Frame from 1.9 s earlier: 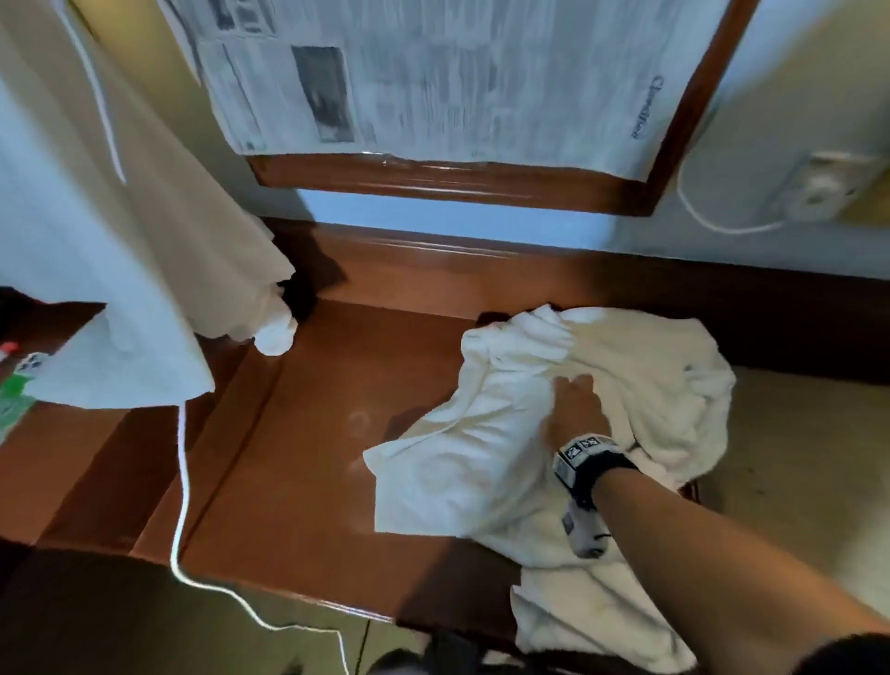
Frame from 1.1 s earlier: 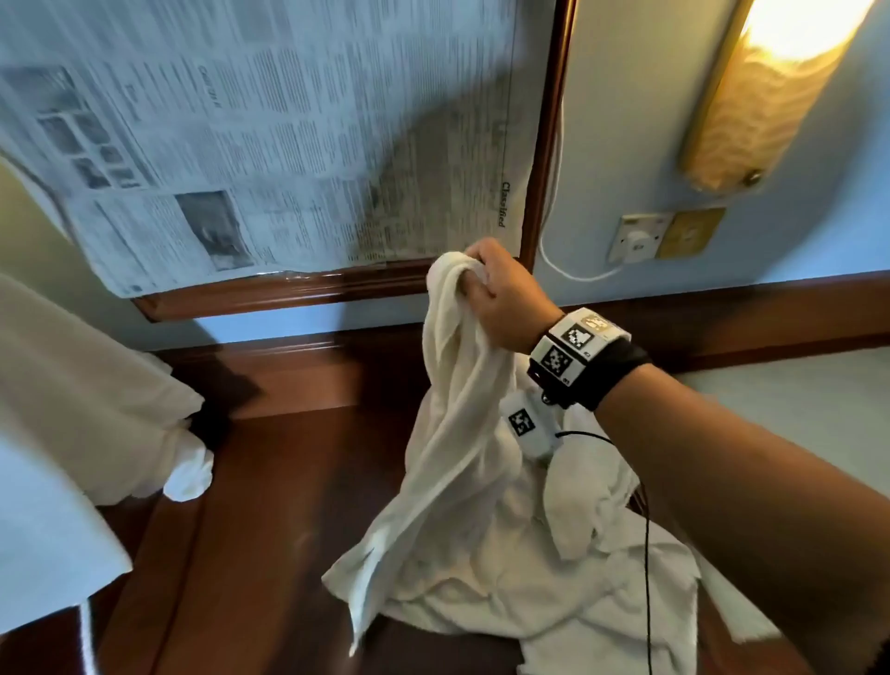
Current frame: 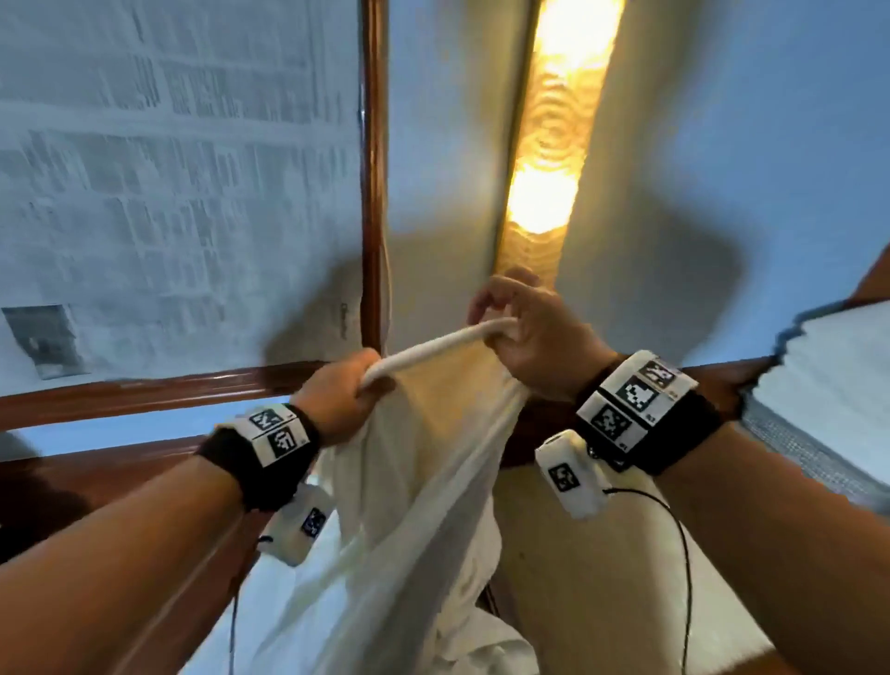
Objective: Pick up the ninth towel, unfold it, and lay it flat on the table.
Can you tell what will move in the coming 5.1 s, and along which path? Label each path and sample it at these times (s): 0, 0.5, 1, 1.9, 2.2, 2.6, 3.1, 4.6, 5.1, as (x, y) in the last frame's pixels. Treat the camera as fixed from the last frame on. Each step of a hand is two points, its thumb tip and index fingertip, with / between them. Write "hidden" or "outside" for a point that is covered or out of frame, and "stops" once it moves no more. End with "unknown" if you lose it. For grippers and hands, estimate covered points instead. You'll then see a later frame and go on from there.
white hotel towel: (403, 515) outside outside outside outside outside outside outside outside
left hand: (415, 367)/(396, 374) outside outside outside outside outside outside outside outside
right hand: (513, 331)/(490, 310) outside outside outside outside outside outside outside outside

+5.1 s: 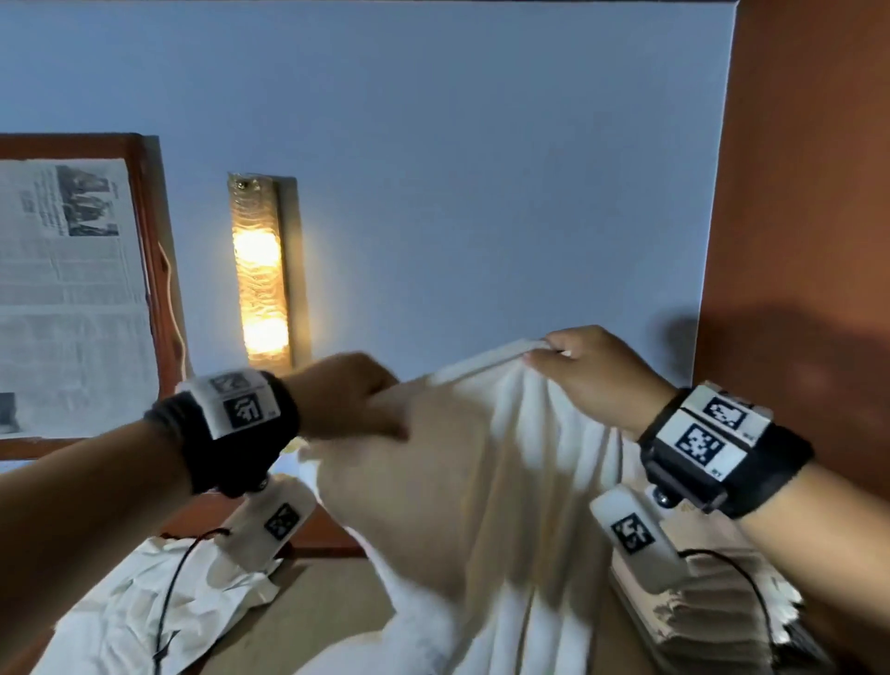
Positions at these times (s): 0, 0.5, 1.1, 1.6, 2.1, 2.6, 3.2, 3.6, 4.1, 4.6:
white hotel towel: (480, 522) (476, 538) (447, 563) (473, 545) (489, 549) (487, 562) (483, 619) outside outside outside
left hand: (410, 432)/(385, 423) (375, 316)/(370, 345) (410, 362)/(438, 376) (462, 379)/(459, 387) (467, 374)/(479, 382) (488, 379)/(488, 380) (440, 464)/(438, 488) (393, 560)/(390, 555) (287, 632)/(298, 621) (268, 636)/(271, 625)
right hand: (525, 350)/(566, 372) (506, 412)/(524, 414) (476, 456)/(477, 452) (467, 389)/(478, 382) (481, 390)/(489, 392) (488, 397)/(501, 398) (488, 451)/(505, 464) (510, 474)/(526, 483) (553, 518)/(550, 527) (502, 530)/(510, 554)

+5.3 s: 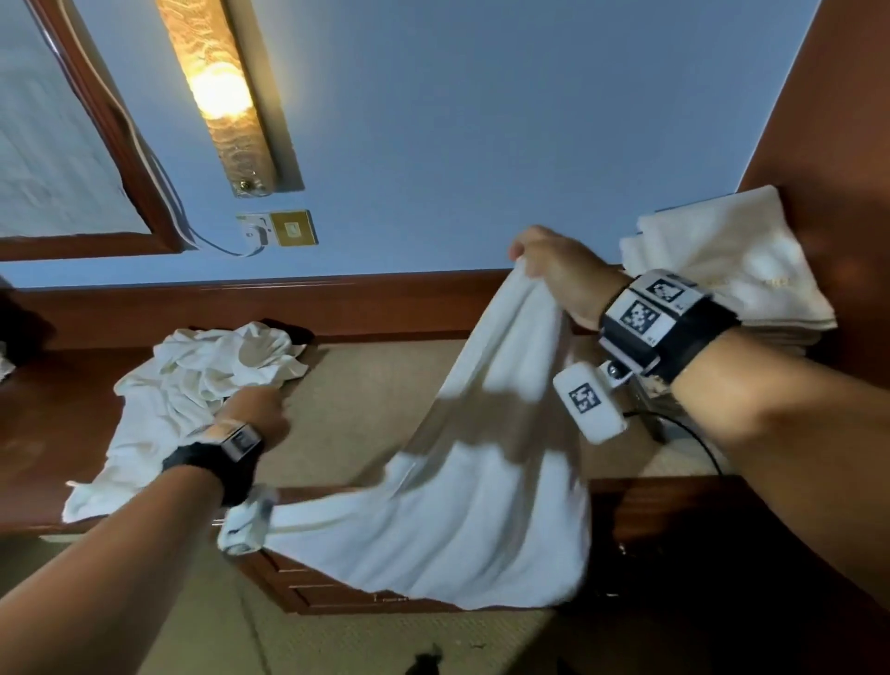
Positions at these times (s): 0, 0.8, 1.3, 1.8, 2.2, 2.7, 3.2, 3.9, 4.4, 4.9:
white hotel towel: (480, 487) (481, 461) (463, 467) (486, 476) (434, 476) (399, 483) (404, 501) (476, 558) (449, 561) (420, 512)
left hand: (297, 405)/(289, 413) (475, 274)/(476, 298) (457, 275)/(446, 307) (443, 274)/(436, 307) (315, 232)/(320, 253) (235, 271)/(242, 291) (231, 275)/(231, 291) (467, 488)/(452, 482) (365, 436)/(333, 407) (197, 432)/(194, 438)
right hand: (518, 262)/(503, 262) (508, 298)/(519, 293) (492, 295)/(487, 291) (463, 358)/(471, 382) (544, 474)/(589, 478) (581, 458)/(603, 471) (595, 462)/(586, 457) (475, 420)/(505, 443) (568, 490)/(584, 470) (578, 454)/(569, 440)

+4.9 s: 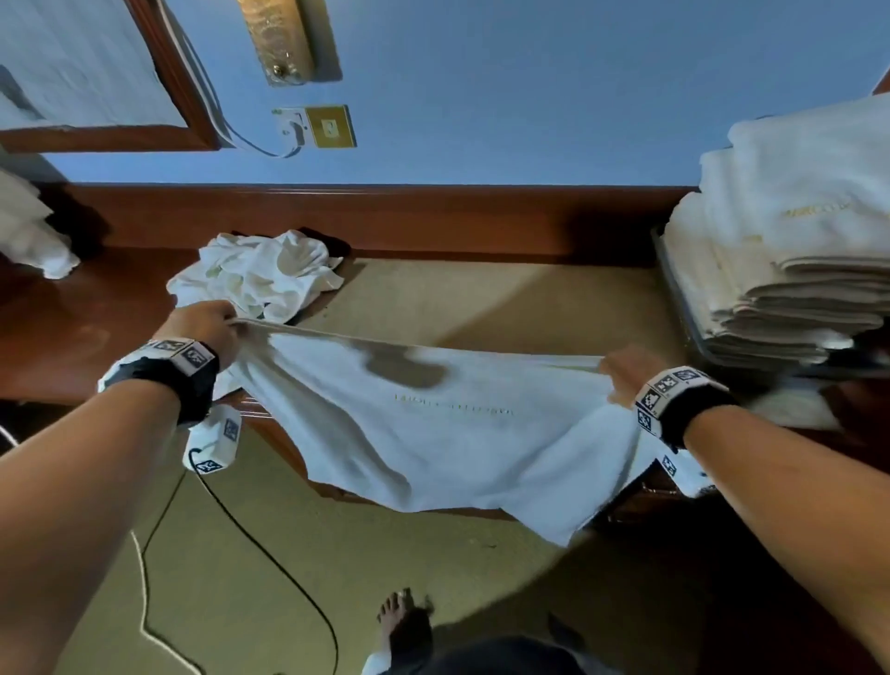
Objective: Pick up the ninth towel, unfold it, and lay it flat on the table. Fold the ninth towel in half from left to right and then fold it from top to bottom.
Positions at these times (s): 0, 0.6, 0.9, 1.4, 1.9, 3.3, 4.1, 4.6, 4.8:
white hotel towel: (445, 425) (439, 442) (445, 381) (454, 302) (454, 305) (459, 340) (467, 341) (461, 339) (456, 334)
left hand: (235, 328)/(232, 333) (225, 367)/(227, 375) unknown
right hand: (615, 388)/(607, 372) (635, 376)/(635, 379) unknown

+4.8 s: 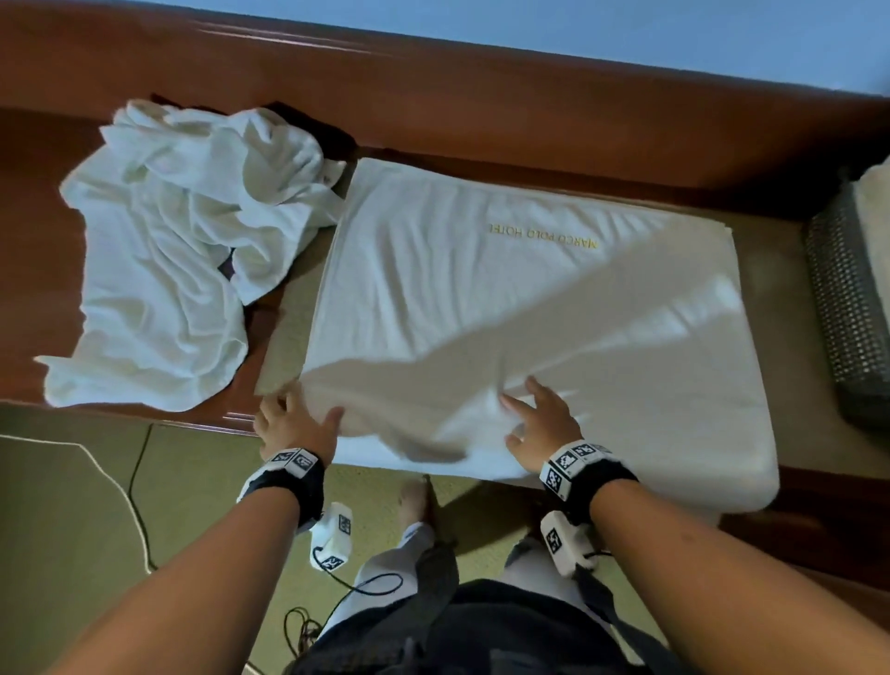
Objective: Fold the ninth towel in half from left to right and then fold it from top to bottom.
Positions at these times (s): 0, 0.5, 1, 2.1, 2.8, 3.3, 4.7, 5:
white hotel towel: (535, 334) (528, 337) (540, 332) (488, 392) (267, 326) (612, 320) (591, 371) (611, 388)
left hand: (337, 411)/(296, 391) (309, 395)/(296, 402) (366, 403)/(359, 373) (280, 410)/(298, 399) (138, 328)/(106, 376) (845, 452)/(832, 432) (514, 294)/(513, 267) (500, 316)/(475, 309)
right hand: (509, 430)/(501, 392) (507, 432)/(496, 389) (453, 382)/(449, 341) (438, 273)/(419, 270) outside outside (604, 294)/(575, 268) (687, 304)/(680, 301)

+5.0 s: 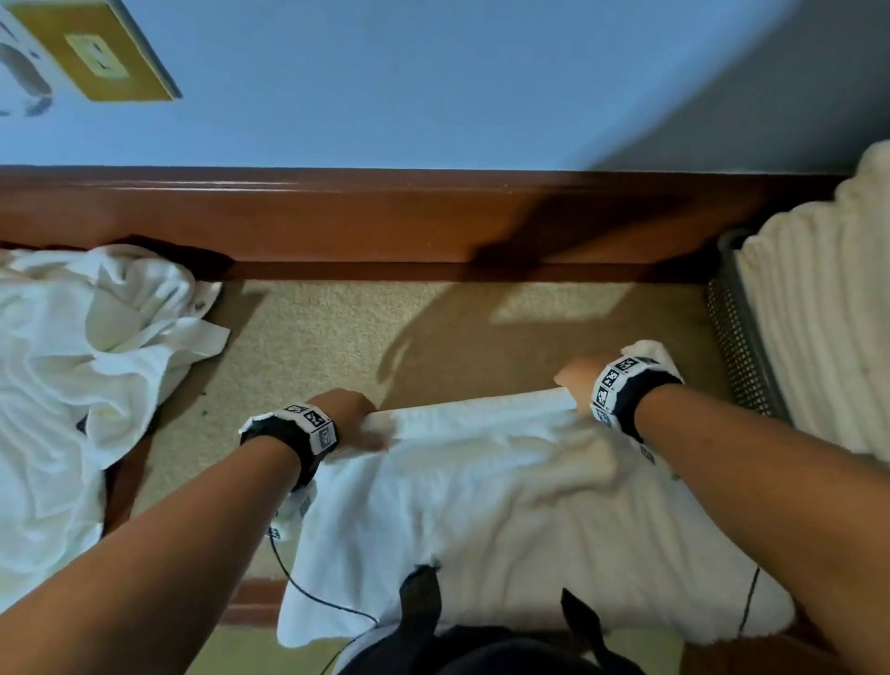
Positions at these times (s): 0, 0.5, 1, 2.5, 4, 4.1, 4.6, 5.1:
white hotel towel: (515, 515) (485, 571) (442, 656) (421, 435) (541, 493) (541, 487) (541, 516) (555, 525)

